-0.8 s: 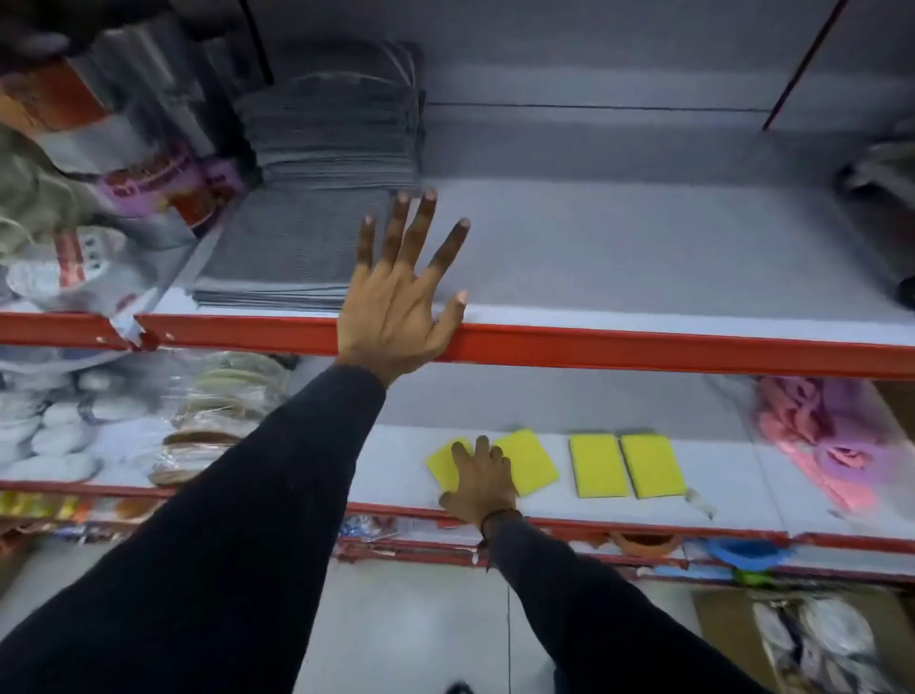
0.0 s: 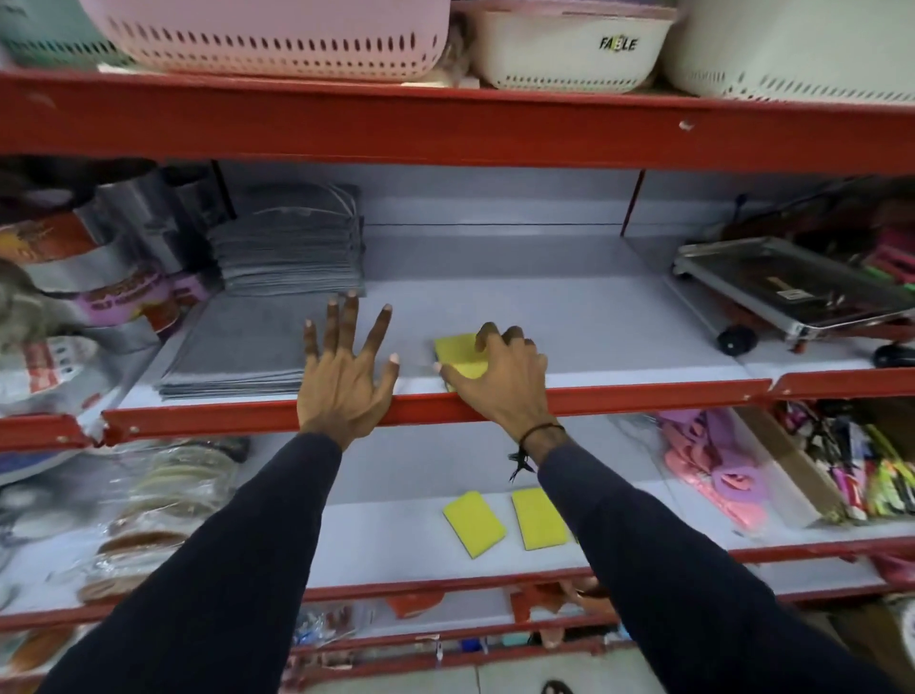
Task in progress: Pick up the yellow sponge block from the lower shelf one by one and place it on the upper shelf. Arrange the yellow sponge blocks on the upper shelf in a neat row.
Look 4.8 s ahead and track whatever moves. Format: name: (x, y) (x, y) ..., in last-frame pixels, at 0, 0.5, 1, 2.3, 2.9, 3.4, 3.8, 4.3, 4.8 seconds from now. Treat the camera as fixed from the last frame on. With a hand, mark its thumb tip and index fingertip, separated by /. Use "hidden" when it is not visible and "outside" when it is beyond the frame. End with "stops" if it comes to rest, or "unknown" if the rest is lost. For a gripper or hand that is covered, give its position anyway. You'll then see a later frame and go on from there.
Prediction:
yellow sponge block: (473, 522) (456, 518) (494, 393) (539, 359) (539, 359) (539, 359) (539, 359) (539, 359) (528, 359)
yellow sponge block: (539, 517) (539, 517) (539, 517) (464, 456) (609, 346) stops
yellow sponge block: (584, 509) (584, 509) (584, 509) (584, 509) (584, 509) (542, 511) (621, 411) (660, 351) (670, 360)
left hand: (393, 353)/(378, 301) (398, 355)/(376, 299) (395, 357)/(379, 300) (396, 358)/(374, 302) (395, 360)/(377, 305) (396, 359)/(376, 306) (398, 362)/(381, 308) (441, 376)/(438, 346) (474, 415)/(463, 390)
right hand: (444, 363)/(484, 350) (460, 555)/(461, 513) (506, 435)/(516, 386) (481, 497)/(477, 453) (604, 464)/(618, 461) (556, 546)/(556, 517) (640, 449)/(638, 415) (639, 360)/(657, 355) (542, 385)/(520, 368)

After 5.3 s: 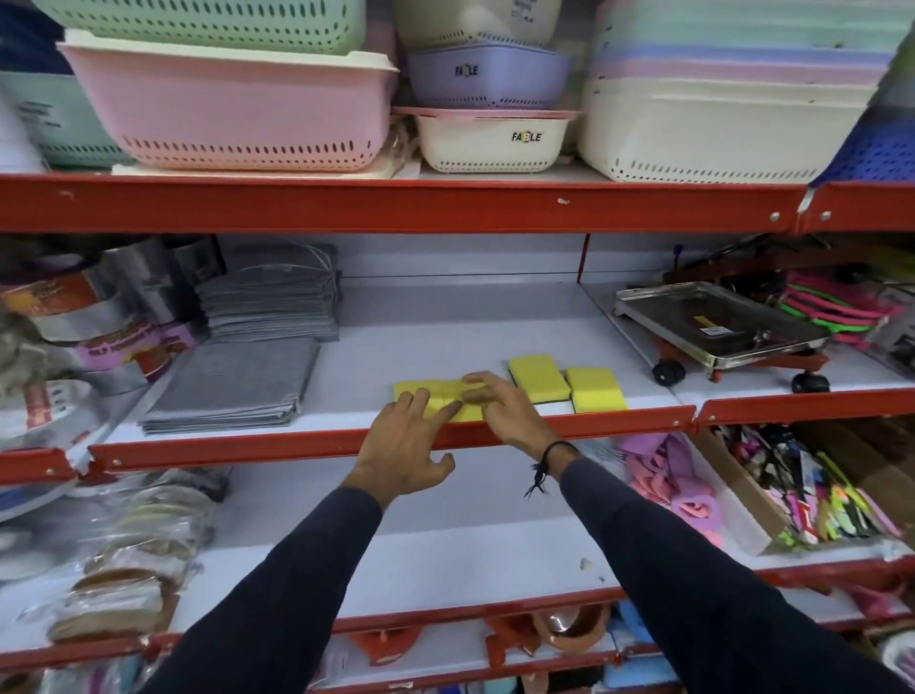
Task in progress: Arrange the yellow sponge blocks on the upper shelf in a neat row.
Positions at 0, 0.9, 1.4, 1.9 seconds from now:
yellow sponge block: (538, 378) (522, 390) (530, 394) (513, 396)
yellow sponge block: (595, 389) (595, 389) (597, 390) (557, 391)
right hand: (497, 413)/(468, 388) (528, 398)/(528, 407) (544, 399)/(528, 388) (538, 416)/(531, 391)

